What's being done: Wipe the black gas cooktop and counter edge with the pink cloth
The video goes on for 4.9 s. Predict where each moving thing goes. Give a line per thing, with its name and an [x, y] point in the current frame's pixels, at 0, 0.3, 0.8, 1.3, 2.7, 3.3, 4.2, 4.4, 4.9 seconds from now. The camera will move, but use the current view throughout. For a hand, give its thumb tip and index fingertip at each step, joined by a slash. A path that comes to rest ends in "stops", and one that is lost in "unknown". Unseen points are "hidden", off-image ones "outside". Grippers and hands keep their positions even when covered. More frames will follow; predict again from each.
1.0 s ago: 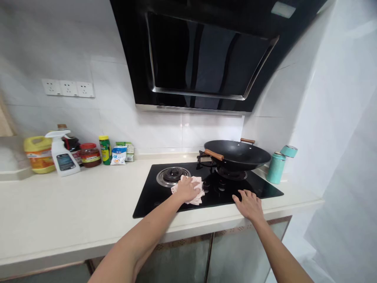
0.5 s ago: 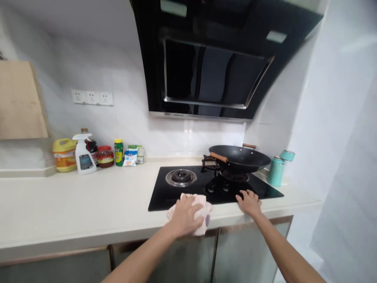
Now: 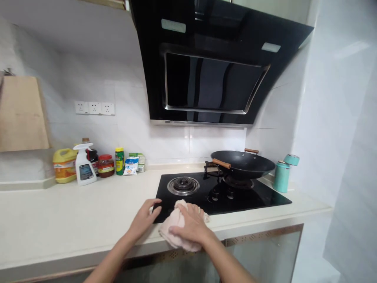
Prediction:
pink cloth: [181, 226] [162, 230] [216, 223] [273, 208] [214, 215] [259, 204] [179, 237] [190, 237] [217, 229]
left hand: [160, 208]/[162, 203] [149, 211]/[150, 212] [151, 212]/[151, 213] [153, 214]/[153, 214] [151, 210]/[150, 212] [154, 212]/[155, 215] [149, 213]/[154, 218] [149, 212]/[154, 217] [147, 212]/[153, 215]
right hand: [169, 233]/[176, 207] [152, 235]/[155, 217] [213, 219]/[212, 210] [271, 204]/[272, 200] [210, 217]/[214, 208] [257, 205]/[264, 201] [185, 249]/[179, 235] [192, 239]/[192, 227] [219, 227]/[220, 218]

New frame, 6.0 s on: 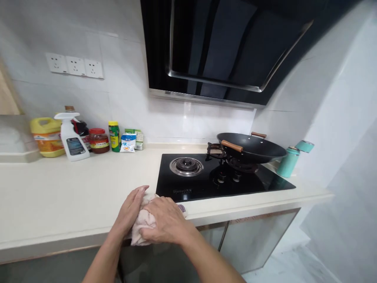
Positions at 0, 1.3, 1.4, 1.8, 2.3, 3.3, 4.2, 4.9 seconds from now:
pink cloth: [150, 220] [166, 215] [172, 217] [240, 207] [250, 190] [190, 198] [231, 223] [209, 214]
left hand: [143, 189]/[148, 188] [141, 186]/[146, 186] [141, 186]/[147, 187] [145, 187]/[149, 189] [147, 187]/[150, 189] [150, 188]/[152, 190] [152, 192]/[154, 192] [153, 196]/[154, 193]
right hand: [140, 235]/[143, 215] [155, 229]/[153, 213] [163, 229]/[161, 212] [239, 204]/[236, 196] [247, 184]/[248, 178] [182, 203]/[182, 193] [230, 206]/[223, 204] [200, 214]/[194, 204]

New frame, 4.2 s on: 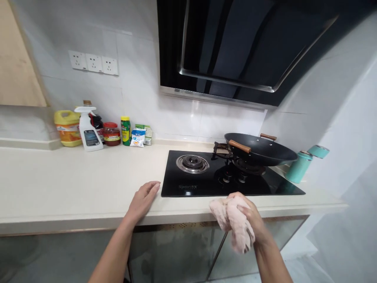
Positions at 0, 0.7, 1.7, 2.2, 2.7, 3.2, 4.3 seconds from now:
pink cloth: [234, 220] [211, 210] [203, 208] [253, 204] [231, 197] [171, 197] hidden
right hand: [234, 203]/[227, 201] [203, 209]/[198, 199] [190, 197]/[190, 195] [235, 195]/[234, 195] [214, 198]/[214, 200] [154, 199]/[157, 197] unknown

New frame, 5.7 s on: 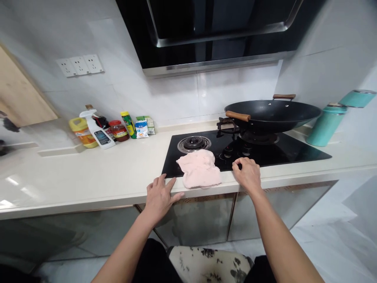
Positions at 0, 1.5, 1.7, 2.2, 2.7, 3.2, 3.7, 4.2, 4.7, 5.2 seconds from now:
left hand: [180, 192]/[174, 179] [183, 193]/[175, 182] [183, 192]/[176, 181] [181, 199]/[173, 182] [182, 200]/[174, 181] [171, 182]/[170, 182] [165, 194]/[164, 194] [171, 197]/[171, 199] [177, 200]/[177, 206] [232, 216]/[221, 216]
right hand: [235, 164]/[235, 167] [235, 165]/[236, 168] [235, 165]/[236, 168] [235, 165]/[236, 169] [235, 166]/[237, 169] [235, 167]/[237, 170] [236, 167]/[237, 170] [236, 167]/[237, 170] [237, 167]/[238, 169] [233, 220]/[225, 216]

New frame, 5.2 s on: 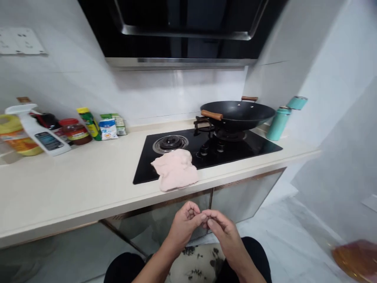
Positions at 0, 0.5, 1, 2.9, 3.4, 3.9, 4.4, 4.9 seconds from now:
pink cloth: [176, 170] [176, 170] [176, 170] [176, 170] [173, 169] [178, 173] [181, 179] [185, 172]
left hand: [208, 214]/[198, 216] [237, 217]/[226, 219] [229, 218]/[221, 219] unknown
right hand: [208, 218]/[202, 214] [235, 219]/[227, 218] [243, 216]/[242, 217] [199, 228]/[190, 223] [216, 186]/[214, 187] [187, 169]/[184, 169] [191, 171]/[195, 173] [199, 165]/[200, 163]

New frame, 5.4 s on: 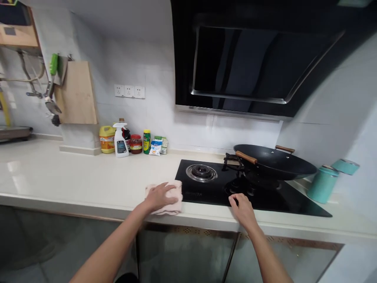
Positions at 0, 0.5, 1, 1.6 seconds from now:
pink cloth: [166, 197] [168, 196] [203, 188] [221, 205]
left hand: [177, 199]/[176, 188] [181, 189]/[180, 185] [216, 185]/[216, 184] [235, 215]/[232, 190]
right hand: [231, 197]/[230, 201] [235, 194]/[233, 197] [237, 193]/[236, 198] [239, 194]/[238, 194]

